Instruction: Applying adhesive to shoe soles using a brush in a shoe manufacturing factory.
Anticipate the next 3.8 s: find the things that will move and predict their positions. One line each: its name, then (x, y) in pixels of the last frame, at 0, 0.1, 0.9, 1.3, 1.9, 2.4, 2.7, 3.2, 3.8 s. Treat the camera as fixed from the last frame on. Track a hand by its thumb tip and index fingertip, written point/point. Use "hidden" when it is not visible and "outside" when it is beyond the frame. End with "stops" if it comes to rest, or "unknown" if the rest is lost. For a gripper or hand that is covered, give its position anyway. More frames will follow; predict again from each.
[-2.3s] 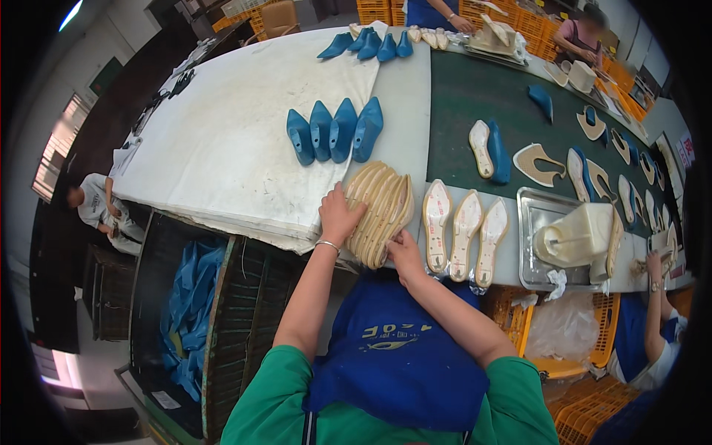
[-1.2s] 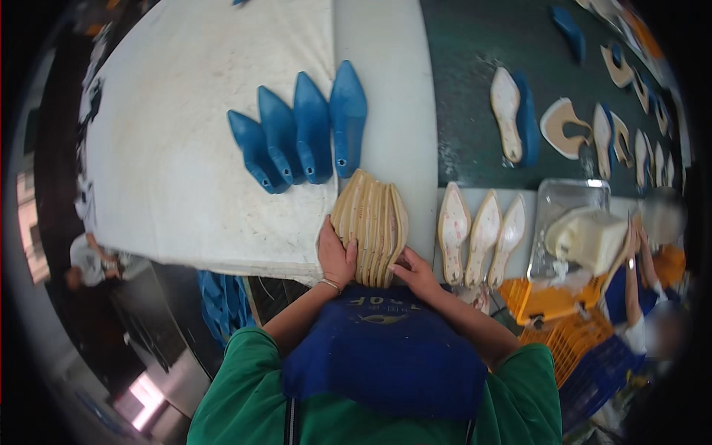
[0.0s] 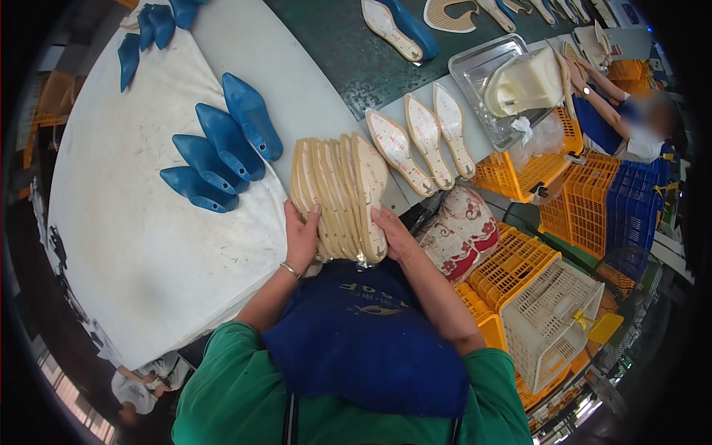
stack of beige insoles: (338, 200) (349, 203) (485, 274) (539, 360) (559, 342) (540, 295) (536, 292) (558, 335) hidden
left hand: (316, 206)/(307, 196) (325, 207)/(316, 196) (470, 280)/(472, 253) (533, 368)/(552, 341) (527, 334)/(531, 324) (508, 319)/(512, 303) (499, 314)/(503, 295) (405, 271)/(403, 250) (267, 236)/(267, 219)
right hand: (369, 210)/(355, 202) (376, 221)/(358, 208) (484, 327)/(470, 286) (523, 382)/(531, 360) (559, 353)/(558, 342) (549, 305)/(541, 296) (537, 303)/(538, 305) (552, 352)/(560, 349) (452, 260)/(458, 247)

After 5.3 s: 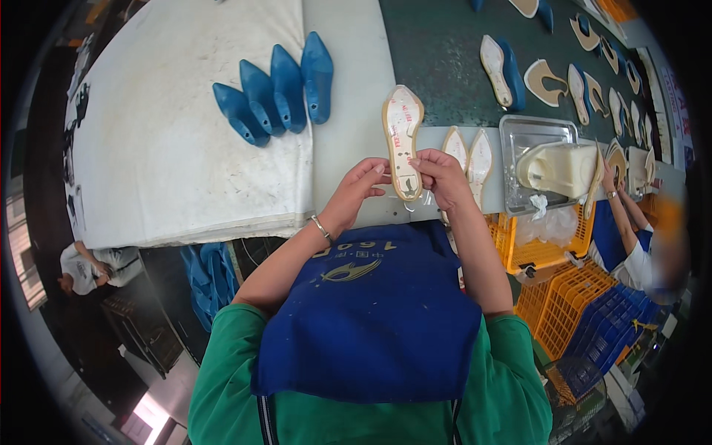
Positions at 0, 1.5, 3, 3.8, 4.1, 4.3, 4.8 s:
pointed beige and white insole: (403, 141) (332, 109) (361, 149) (384, 152) (383, 155) (378, 154) (372, 149)
left hand: (382, 169)/(392, 169) (327, 146)/(333, 116) (350, 167)/(345, 162) (372, 214)/(375, 203) (375, 215)/(373, 209) (376, 209)/(374, 207) (370, 204)/(375, 192)
right hand: (412, 162)/(411, 161) (345, 169)/(347, 134) (400, 161)/(362, 163) (414, 171)/(380, 163) (413, 173)/(379, 164) (410, 175)/(377, 164) (409, 178)/(372, 166)

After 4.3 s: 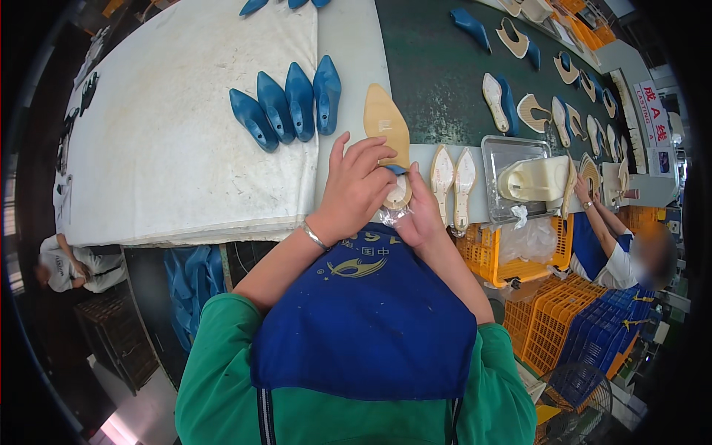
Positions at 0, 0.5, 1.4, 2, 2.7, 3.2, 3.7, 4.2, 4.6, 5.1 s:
pointed beige and white insole: (389, 145) (387, 141) (386, 154) (390, 156) (396, 148) (471, 153) (493, 151) (455, 74) (426, 80) (423, 88)
blue shoe last: (327, 95) (327, 95) (327, 95) (327, 95) (322, 87) (382, 63) (438, 90) (439, 88) (439, 81) (436, 89)
left hand: (388, 186)/(388, 184) (384, 182)/(391, 166) (383, 198)/(396, 187) (372, 206)/(394, 192) (336, 122)/(318, 106) (376, 105)/(367, 74) (432, 130)/(434, 104) (421, 133)/(429, 110) (358, 206)/(359, 181) (269, 160)/(252, 148)
right hand: (414, 165)/(385, 157) (414, 166)/(382, 157) (404, 190)/(382, 176) (401, 194)/(384, 176) (408, 197)/(395, 179) (462, 204)/(452, 188) (478, 198)/(471, 185) (451, 116)/(455, 91) (424, 118)/(422, 96) (375, 119)/(380, 98)

